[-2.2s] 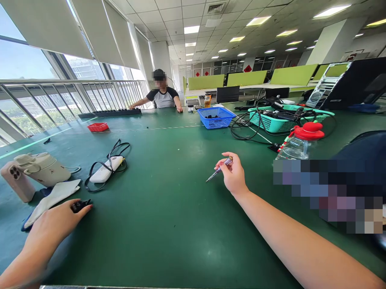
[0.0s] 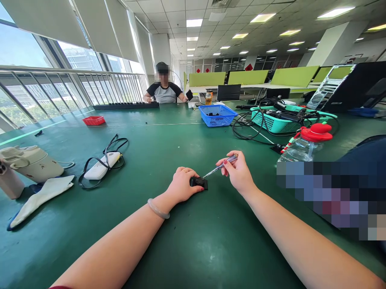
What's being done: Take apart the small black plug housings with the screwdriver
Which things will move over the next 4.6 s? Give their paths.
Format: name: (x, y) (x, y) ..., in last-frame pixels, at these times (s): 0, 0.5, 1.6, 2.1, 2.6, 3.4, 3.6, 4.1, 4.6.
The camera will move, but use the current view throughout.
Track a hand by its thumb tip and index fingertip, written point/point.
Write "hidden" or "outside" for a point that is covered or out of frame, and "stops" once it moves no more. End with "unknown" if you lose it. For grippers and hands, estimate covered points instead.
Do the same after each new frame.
screwdriver with clear handle: (220, 166) (214, 168) (216, 166) (217, 168) (202, 192) (200, 194) (197, 197) (195, 208) (196, 206)
right hand: (222, 158)/(229, 157) (214, 164)/(219, 162) (216, 162)/(221, 159) (219, 157)/(227, 159) (204, 193)/(200, 197) (201, 204)/(192, 209) (195, 212)/(188, 217) (191, 226)/(192, 225) (193, 222)/(194, 223)

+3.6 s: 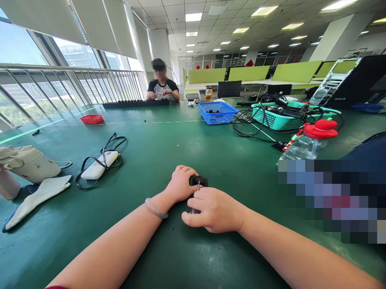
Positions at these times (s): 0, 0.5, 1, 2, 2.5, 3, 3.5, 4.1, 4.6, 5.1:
screwdriver with clear handle: (197, 197) (195, 208) (195, 206) (194, 206) (203, 187) (222, 168) (216, 172) (218, 167) (226, 156) (216, 157)
black plug insert with metal prongs: hidden hidden hidden hidden (202, 171) (201, 155) stops
left hand: (200, 186)/(198, 179) (202, 188)/(198, 179) (202, 188)/(199, 179) (201, 187)/(198, 178) (198, 184)/(198, 177) (201, 188)/(200, 175) (203, 189)/(204, 177) (204, 186)/(206, 177) (190, 173)/(197, 166) (209, 182)/(206, 170)
right hand: (194, 213)/(187, 218) (191, 228)/(192, 226) (193, 224)/(193, 224) (190, 220)/(189, 221) (199, 198)/(192, 199) (220, 165)/(220, 162) (211, 170)/(212, 166) (215, 162)/(217, 159) (228, 153)/(227, 157) (213, 158)/(214, 159)

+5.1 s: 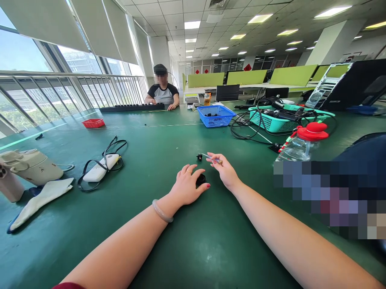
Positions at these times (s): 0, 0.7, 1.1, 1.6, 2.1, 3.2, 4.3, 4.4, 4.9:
screwdriver with clear handle: (213, 159) (204, 161) (205, 166) (214, 165) (212, 166) stops
black plug housing: (201, 180) (182, 172) (186, 175) (171, 202) (84, 206) stops
black plug insert with metal prongs: (200, 157) (192, 162) (190, 173) hidden hidden hidden (57, 208) (59, 211) (86, 198)
left hand: (206, 183)/(203, 171) (184, 171)/(184, 159) (192, 176)/(192, 171) (177, 201)/(179, 201) (86, 191)/(86, 189) (82, 198)/(81, 193) (67, 205)/(66, 202) (64, 207)/(66, 202) (87, 199)/(90, 192)
right hand: (211, 159)/(211, 161) (203, 163)/(203, 160) (217, 155)/(216, 158) (226, 153)/(225, 157) (226, 153)/(224, 156) (223, 154)/(221, 157) stops

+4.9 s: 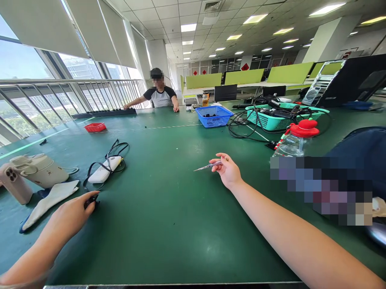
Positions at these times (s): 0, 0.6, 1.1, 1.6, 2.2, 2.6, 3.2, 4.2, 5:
screwdriver with clear handle: (209, 166) (209, 165) (215, 166) (216, 163) (214, 164) (214, 166) (215, 168) (210, 172) (212, 168)
black plug housing: (92, 203) (93, 203) (185, 182) (199, 182) (199, 183) (199, 183) (199, 182) stops
black plug insert with metal prongs: (92, 198) hidden hidden hidden hidden hidden hidden (205, 189) (205, 189)
left hand: (94, 199)/(96, 192) (96, 198)/(97, 200) (183, 186)/(192, 174) (201, 188)/(201, 175) (202, 189)/(201, 180) (202, 188)/(202, 180) (201, 187)/(202, 179) (199, 187)/(201, 175) (198, 185)/(201, 175)
right hand: (219, 153)/(218, 156) (219, 153)/(218, 156) (218, 155)/(224, 154) (221, 154)/(224, 155) (216, 157)/(217, 154) (216, 155)/(220, 157) (218, 157)/(222, 159) (208, 172)/(204, 166) (212, 168)/(209, 162)

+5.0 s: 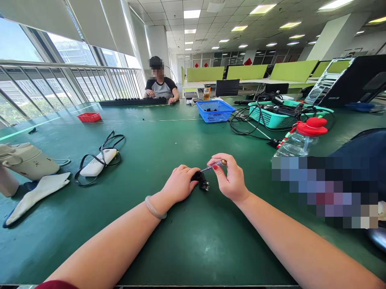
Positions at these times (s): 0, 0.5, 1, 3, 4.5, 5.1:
screwdriver with clear handle: (213, 165) (210, 166) (222, 158) (217, 163) stops
black plug housing: (198, 177) (198, 173) (195, 176) (78, 195) (78, 195) (82, 192)
black plug insert with metal prongs: (204, 186) (204, 186) (204, 186) (70, 190) (61, 201) hidden
left hand: (196, 182)/(200, 171) (193, 175)/(202, 164) (194, 172)/(196, 168) (64, 188)/(71, 188) (54, 198)/(57, 189) (79, 191)/(88, 183)
right hand: (213, 165)/(210, 159) (213, 164)/(212, 158) (226, 153)/(227, 149) (221, 156)/(220, 152) stops

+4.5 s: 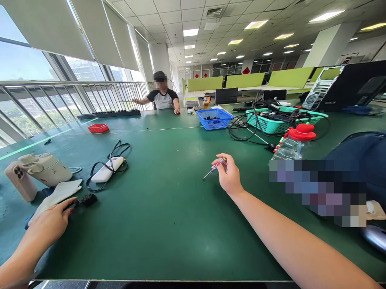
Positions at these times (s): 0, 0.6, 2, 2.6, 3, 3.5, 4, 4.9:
screwdriver with clear handle: (215, 169) (215, 169) (213, 169) (207, 170) (211, 166) (210, 167) (212, 166) (211, 169)
black plug housing: (89, 200) (94, 196) (104, 195) (196, 182) stops
left hand: (70, 201)/(72, 194) (91, 195)/(98, 188) (107, 196)/(110, 190) (195, 185)/(198, 173) (196, 187)/(197, 173) (196, 187)/(198, 178) (196, 186)/(198, 178) (196, 186)/(197, 172)
right hand: (217, 162)/(216, 158) (217, 162)/(216, 157) (215, 164)/(213, 159) (205, 168)/(207, 166) (213, 164)/(215, 157) (212, 163)/(213, 156) (214, 157)/(218, 156) (213, 160)/(218, 161)

